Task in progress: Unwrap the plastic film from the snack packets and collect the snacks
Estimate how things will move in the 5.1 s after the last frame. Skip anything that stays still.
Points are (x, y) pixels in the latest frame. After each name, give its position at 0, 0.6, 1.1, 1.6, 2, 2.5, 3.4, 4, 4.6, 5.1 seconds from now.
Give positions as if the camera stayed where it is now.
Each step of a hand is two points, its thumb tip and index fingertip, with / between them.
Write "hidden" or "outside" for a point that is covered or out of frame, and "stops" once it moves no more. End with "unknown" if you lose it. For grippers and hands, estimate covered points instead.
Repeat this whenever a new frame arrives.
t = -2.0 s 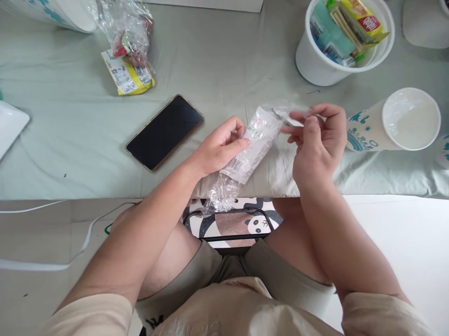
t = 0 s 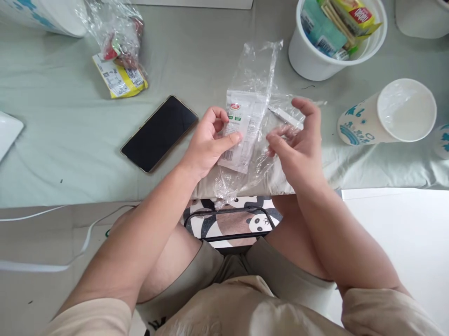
white snack packets: (242, 131) (250, 138) (329, 101) outside (339, 20) stops
clear plastic film: (261, 129) (234, 134) (245, 120) (254, 111) (252, 112) (219, 91) (223, 160) (233, 131) (234, 135) (250, 159)
left hand: (245, 128)/(223, 124) (229, 114)/(223, 123) (223, 114)/(216, 118) (221, 118)/(215, 121) (224, 119)/(219, 121) (195, 112)/(190, 116) (207, 162)/(214, 148) (158, 120)/(160, 135) (200, 138)/(201, 145) (206, 177)/(175, 187)
right hand: (272, 135)/(293, 101) (243, 147)/(248, 137) (318, 118)/(314, 110) outside (335, 41)/(333, 41) (251, 134)/(262, 92) (258, 159)/(259, 166) (309, 113)/(309, 105) (301, 129)/(310, 104) (296, 153)/(296, 129)

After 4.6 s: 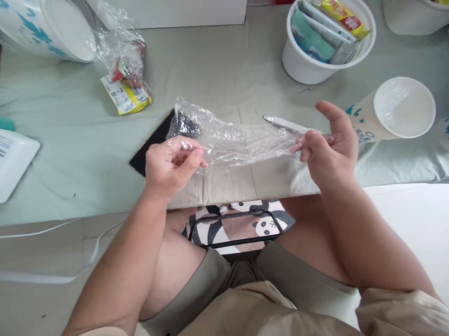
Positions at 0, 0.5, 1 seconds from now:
clear plastic film: (235, 142) (253, 163) (258, 166)
left hand: (204, 148)/(204, 154) (211, 184)/(182, 195) (244, 200)/(249, 205)
right hand: (300, 131)/(307, 107) (298, 154)/(296, 131) (292, 157)/(295, 126)

